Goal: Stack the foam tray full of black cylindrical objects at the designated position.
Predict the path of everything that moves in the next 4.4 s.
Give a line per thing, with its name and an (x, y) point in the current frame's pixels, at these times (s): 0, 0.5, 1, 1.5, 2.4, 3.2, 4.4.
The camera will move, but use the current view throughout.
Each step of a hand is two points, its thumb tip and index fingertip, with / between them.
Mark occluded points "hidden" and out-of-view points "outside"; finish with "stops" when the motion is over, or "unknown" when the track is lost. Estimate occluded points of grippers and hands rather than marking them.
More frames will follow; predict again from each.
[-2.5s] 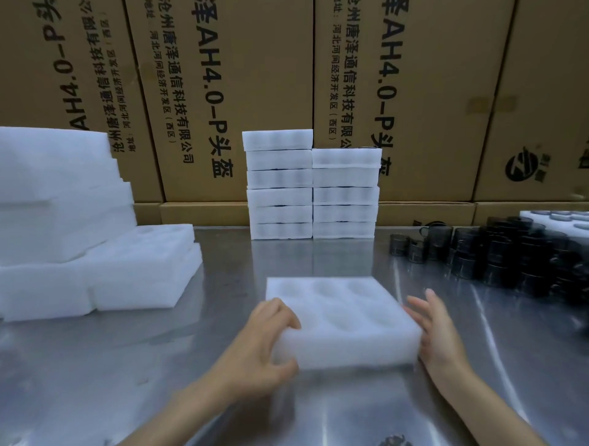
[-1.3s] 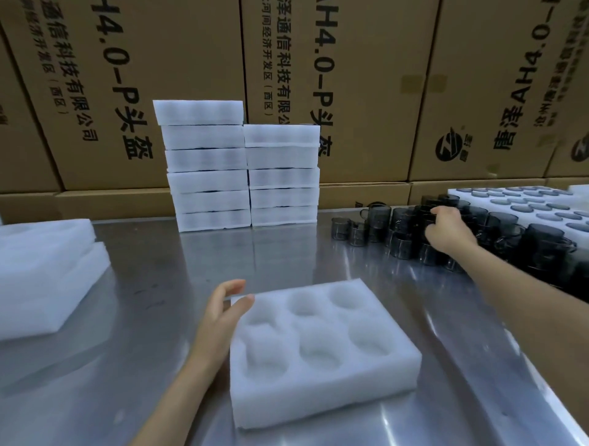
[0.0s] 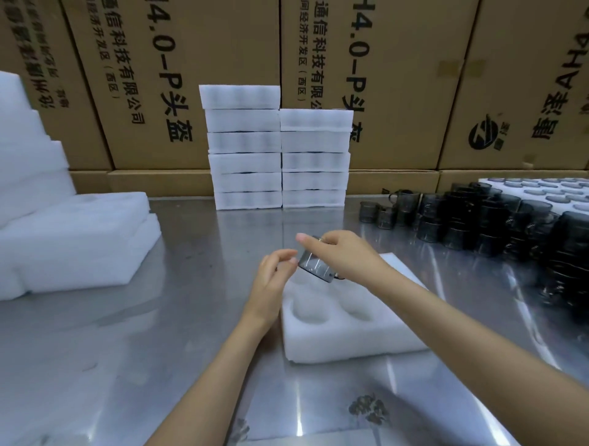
white six-hole foam tray: (350, 317) (352, 313) (354, 311) (354, 311) (361, 300) (362, 299) (350, 316)
smoky black glass cup: (317, 264) (306, 260) (303, 266) (302, 270) stops
smoky black glass cup: hidden hidden hidden hidden (426, 203) (396, 199) (340, 272)
left hand: (297, 256)/(299, 253) (289, 253)/(299, 237) (287, 255)/(300, 234) (293, 278)/(309, 262) (297, 271)/(301, 259) (297, 271)/(294, 251) (286, 256)/(289, 244)
right hand: (296, 234)/(325, 257) (288, 251)/(323, 265) (319, 232)/(303, 230) (319, 273)/(299, 261) (426, 206)/(423, 204) (399, 199)/(397, 199) (366, 247)/(348, 230)

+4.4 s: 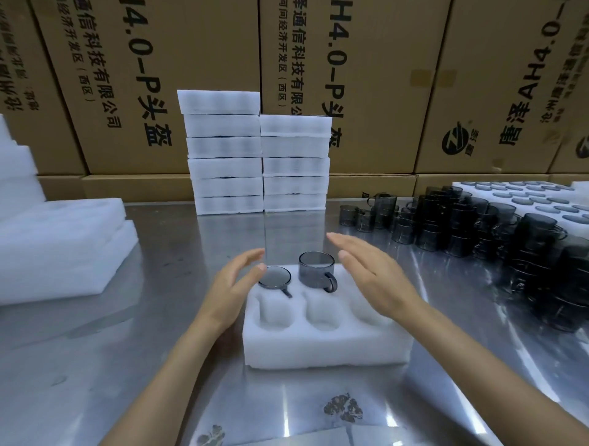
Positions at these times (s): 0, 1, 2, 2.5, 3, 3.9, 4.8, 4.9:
smoky black glass cup: hidden hidden (432, 238) (415, 249) (394, 250) (354, 263) (360, 270) (361, 269)
left hand: (264, 261)/(267, 249) (272, 259)/(292, 256) unknown
right hand: (341, 251)/(325, 234) (356, 250)/(344, 242) (425, 248)/(433, 238) (415, 252)/(416, 254) (383, 215)/(393, 246) (339, 270)/(358, 256) (368, 265)/(352, 248) (373, 271)/(354, 251)

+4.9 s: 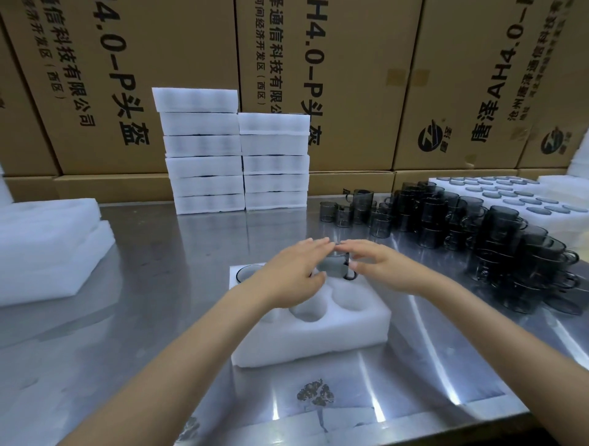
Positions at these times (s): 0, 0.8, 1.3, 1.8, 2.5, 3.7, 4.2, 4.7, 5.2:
smoky black glass cup: hidden hidden hidden (534, 248) (283, 269) (245, 311) (247, 318) (261, 315) (261, 315)
left hand: (324, 266)/(334, 237) (337, 287)/(335, 257) (305, 273)/(306, 259) (299, 279)/(309, 271) (283, 277)/(282, 244) (264, 322)/(256, 303) (255, 351)/(256, 294) (209, 271)/(223, 262) (204, 277)/(222, 280)
right hand: (347, 263)/(328, 245) (345, 271)/(328, 255) (451, 258)/(459, 240) (506, 263)/(510, 243) (265, 265)/(255, 233) (259, 310)/(266, 308) (253, 331)/(246, 288) (378, 240)/(369, 229) (481, 273)/(486, 265)

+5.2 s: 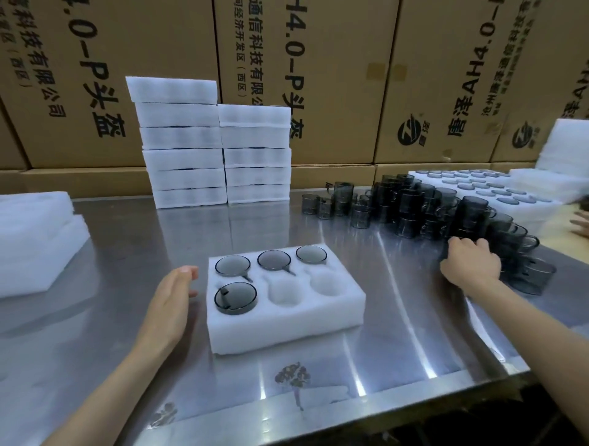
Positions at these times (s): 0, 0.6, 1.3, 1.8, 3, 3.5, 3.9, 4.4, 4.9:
smoky black glass cup: (458, 253) (373, 251) (292, 250) (284, 282) (277, 292) (283, 290) (283, 290) (283, 290) hidden
smoky black glass cup: hidden (406, 266) (406, 266) (406, 266) (406, 266) (405, 260) (361, 251) (323, 270) (327, 276)
left hand: (182, 268)/(201, 271) (183, 269)/(202, 271) (302, 276)/(287, 229) (289, 294)/(279, 239) (276, 330)/(279, 277) (243, 293)/(251, 265) (241, 293)/(251, 266) (241, 295)/(251, 267) (336, 303)/(329, 247)
right hand: (452, 259)/(456, 252) (370, 247)/(368, 248) (284, 213)/(286, 244) (271, 262)/(283, 262) (279, 294)/(266, 267) (392, 267)/(399, 240) (340, 240)/(351, 231) (293, 276)/(315, 259) (340, 279)/(324, 249)

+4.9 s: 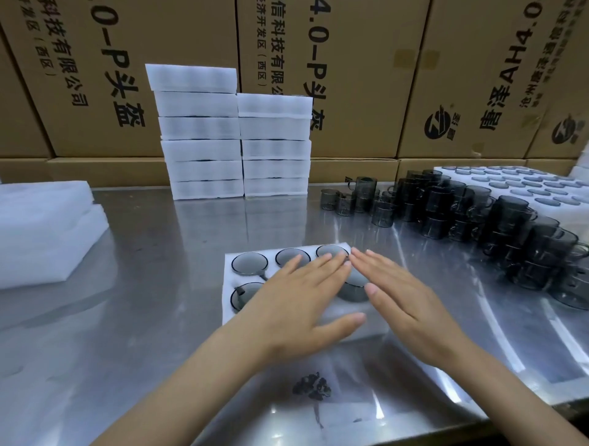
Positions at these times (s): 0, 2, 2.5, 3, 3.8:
white six-hole foam tray: (304, 294) hidden hidden hidden (282, 83)

